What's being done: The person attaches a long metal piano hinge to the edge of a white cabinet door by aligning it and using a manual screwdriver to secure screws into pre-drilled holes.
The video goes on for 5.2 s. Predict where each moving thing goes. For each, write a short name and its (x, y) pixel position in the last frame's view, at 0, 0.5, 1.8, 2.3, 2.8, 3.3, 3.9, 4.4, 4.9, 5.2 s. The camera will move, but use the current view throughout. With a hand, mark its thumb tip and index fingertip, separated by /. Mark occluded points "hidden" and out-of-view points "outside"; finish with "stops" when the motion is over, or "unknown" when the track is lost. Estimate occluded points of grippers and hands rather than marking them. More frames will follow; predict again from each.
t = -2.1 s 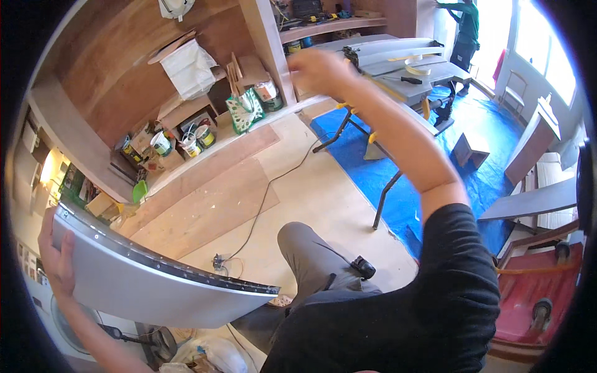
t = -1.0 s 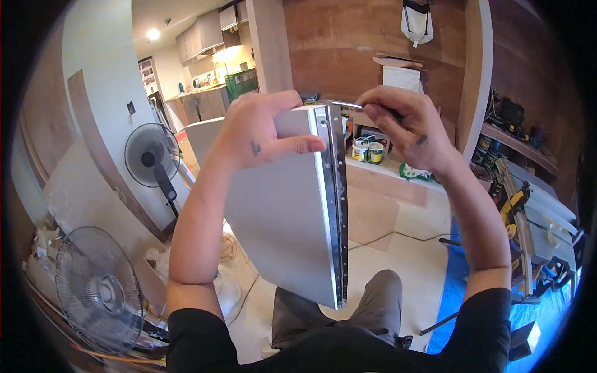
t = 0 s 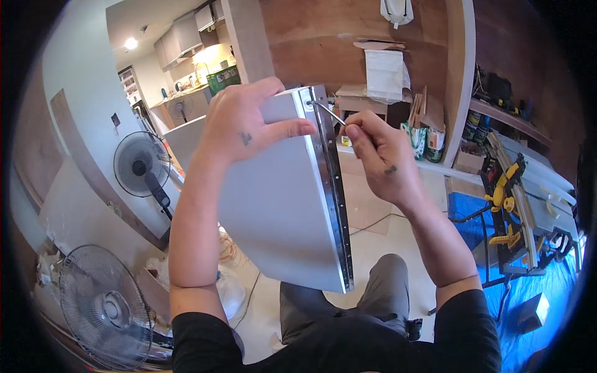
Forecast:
white cabinet door with piano hinge: (280, 191) (278, 190) (267, 188) (269, 189) (274, 187) (275, 187) (282, 187) (279, 192) stops
black-handled flat-blade tool: (341, 122) (335, 121) (317, 108) (320, 110) (329, 111) (341, 112) (344, 113) (346, 115) (340, 109) (338, 107)
left hand: (312, 132)/(272, 109) (318, 119)/(272, 108) (309, 110)/(266, 101) (313, 111)/(273, 100) (315, 92)/(286, 86) (313, 118)/(304, 83) (326, 118)/(301, 90) (310, 117)/(313, 86) (295, 124)/(313, 87) (302, 113)/(298, 90)
right hand: (349, 130)/(348, 132) (337, 127)/(340, 131) (325, 111)/(325, 115) (325, 113)/(325, 118) (328, 115)/(329, 122) (337, 116)/(342, 111) (337, 123)/(341, 128) (344, 123)/(348, 134) (337, 119)/(344, 125) (338, 120)/(342, 125)

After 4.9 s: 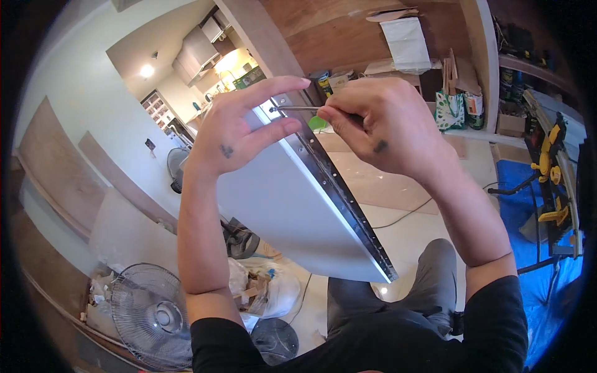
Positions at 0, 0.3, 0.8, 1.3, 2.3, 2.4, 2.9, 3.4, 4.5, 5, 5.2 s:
white cabinet door with piano hinge: (285, 203) (285, 203) (288, 207) (283, 207) (286, 209) (283, 211) (277, 220) (278, 217) (284, 214) (290, 212) (296, 236)
black-handled flat-blade tool: (314, 109) (311, 109) (312, 104) (310, 95) (307, 94) (302, 96) (299, 100) (297, 102) (307, 103) (320, 91) (315, 93)
left hand: (292, 128)/(300, 84) (297, 114)/(287, 90) (294, 114)/(278, 105) (291, 116)/(275, 99) (307, 112)/(283, 106) (303, 113)/(276, 112) (296, 116)/(275, 120) (298, 123)/(269, 105) (309, 117)/(282, 104) (305, 108)/(275, 108) (259, 115)/(256, 104)
right hand: (332, 114)/(346, 117) (334, 115)/(343, 118) (328, 105)/(337, 110) (336, 95)/(361, 91) (339, 85)/(345, 78) (331, 89)/(344, 79) (319, 94)/(342, 79) (324, 97)/(323, 93) (344, 102)/(347, 95) (338, 97)/(341, 90) (302, 113)/(306, 100)

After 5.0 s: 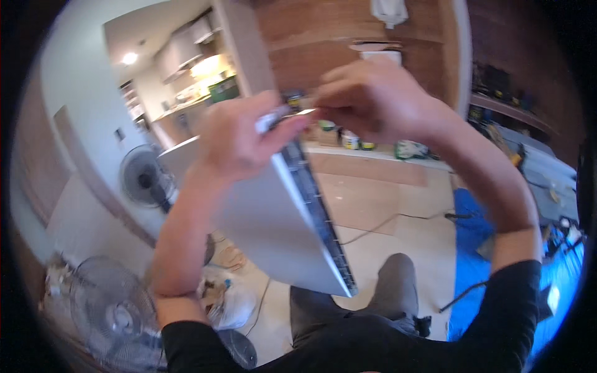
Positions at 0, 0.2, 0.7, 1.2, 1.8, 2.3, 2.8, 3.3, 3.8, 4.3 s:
white cabinet door with piano hinge: (269, 213) (269, 239) (283, 233) (280, 228) (280, 227) (280, 226) (262, 206) (268, 212) (275, 203) (278, 203)
black-handled flat-blade tool: (309, 111) (305, 111) (296, 113) (287, 114) (299, 120) (388, 195) (393, 194) (397, 193) (329, 129) (331, 127)
left hand: (293, 123)/(265, 120) (249, 123)/(245, 114) (268, 111)/(255, 108) (248, 112)/(244, 95) (248, 107)/(248, 94) (240, 109)/(237, 110) (248, 118)/(242, 110) (304, 129)/(293, 102) (306, 135)/(289, 103) (304, 129)/(286, 107)
right hand: (323, 118)/(326, 112) (288, 128)/(292, 117) (312, 122)/(318, 117) (326, 137)/(324, 132) (312, 144)/(319, 139) (381, 202)/(378, 198) (391, 250)/(391, 241) (397, 203)/(392, 196) (337, 141)/(330, 123) (345, 139)/(334, 123)

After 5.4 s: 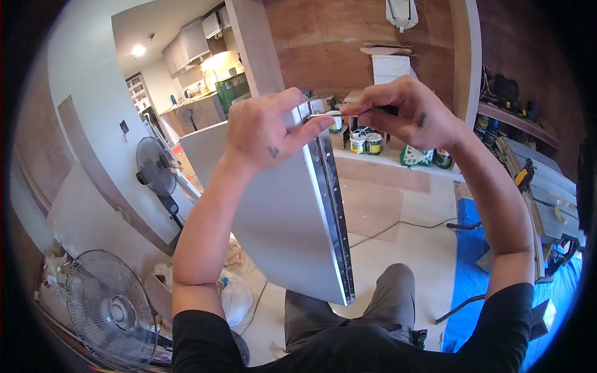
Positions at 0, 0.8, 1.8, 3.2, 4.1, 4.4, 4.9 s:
white cabinet door with piano hinge: (285, 213) (277, 219) (294, 224) (289, 224) (255, 206) (241, 213) (244, 210)
black-handled flat-blade tool: (350, 112) (347, 105) (339, 102) (317, 143) (350, 108) (357, 104) (361, 104)
left hand: (332, 125)/(287, 121) (321, 136)/(282, 115) (336, 140)/(294, 119) (238, 142)/(238, 97) (290, 152)/(278, 99) (306, 125)/(281, 102) (315, 132)/(293, 99)
right hand: (366, 120)/(349, 116) (365, 109)/(350, 104) (330, 123)/(332, 125) (317, 154)/(316, 155) (363, 112)/(357, 104) (365, 108)/(362, 103) (371, 106)/(370, 101)

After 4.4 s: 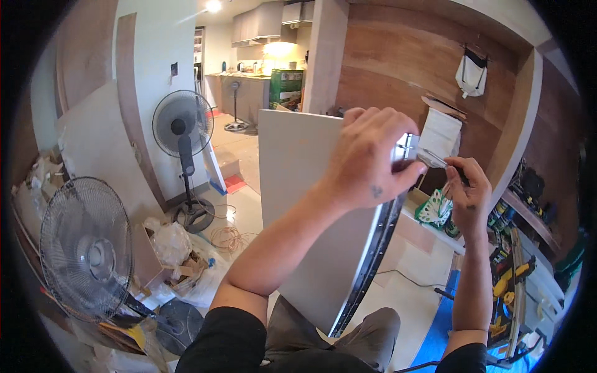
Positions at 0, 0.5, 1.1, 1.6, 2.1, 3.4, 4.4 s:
white cabinet door with piano hinge: (317, 219) (316, 216) (345, 232) (355, 236) (347, 236) (311, 270) (352, 257)
black-handled flat-blade tool: (446, 163) (452, 166) (436, 148) (438, 151) (432, 147) (320, 156) hidden
left hand: (417, 166)/(411, 136) (422, 176)/(423, 140) (400, 178)/(411, 136) (402, 185)/(415, 139) (401, 185)/(407, 137) (196, 114)/(254, 136) (337, 130)/(352, 133)
right hand: (452, 170)/(449, 164) (461, 172)/(459, 167) (442, 155)/(442, 148) (446, 153)/(446, 149) (445, 150)/(441, 146) (363, 183)/(375, 175) (414, 162)/(409, 165)

